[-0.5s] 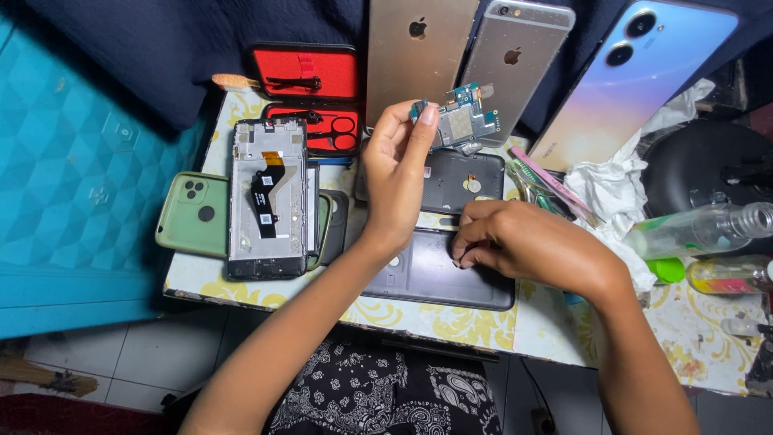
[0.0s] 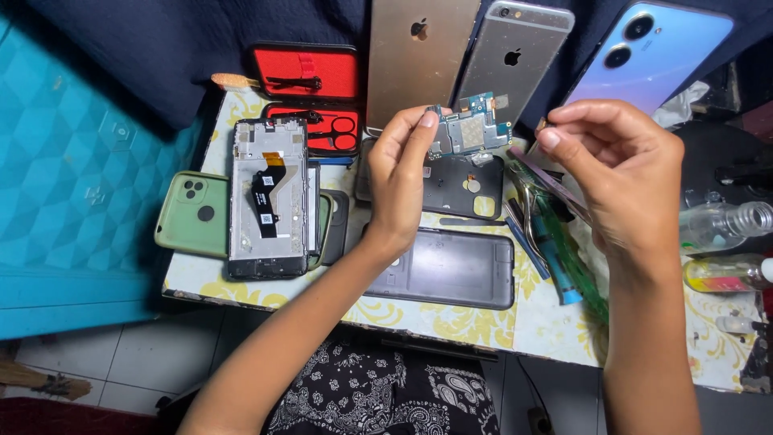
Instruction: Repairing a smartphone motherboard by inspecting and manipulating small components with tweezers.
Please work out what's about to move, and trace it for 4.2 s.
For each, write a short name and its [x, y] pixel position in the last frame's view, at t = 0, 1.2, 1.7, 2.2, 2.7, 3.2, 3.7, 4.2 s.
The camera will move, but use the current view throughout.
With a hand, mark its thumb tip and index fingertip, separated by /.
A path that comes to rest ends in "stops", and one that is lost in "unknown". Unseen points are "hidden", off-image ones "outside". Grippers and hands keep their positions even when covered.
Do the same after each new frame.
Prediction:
teal smartphone motherboard: [469, 128] [477, 145] [474, 146] [474, 146] [468, 152] stops
tiny black camera module: [541, 126] [523, 132] [522, 137] [519, 138] [507, 147] [503, 146] stops
left hand: [429, 116]/[446, 114] [461, 139]/[460, 117] [459, 134]/[465, 117] [476, 142]/[469, 120] [491, 152]/[492, 152] [487, 150]/[489, 151] [484, 149]/[491, 150] [482, 146]/[491, 134]
right hand: [542, 135]/[557, 118] [530, 139]/[531, 121] [522, 149]/[537, 119] [522, 146]/[533, 127] [511, 149]/[520, 134] [512, 144]/[508, 135] [512, 147]/[512, 137] [505, 155]/[515, 145]

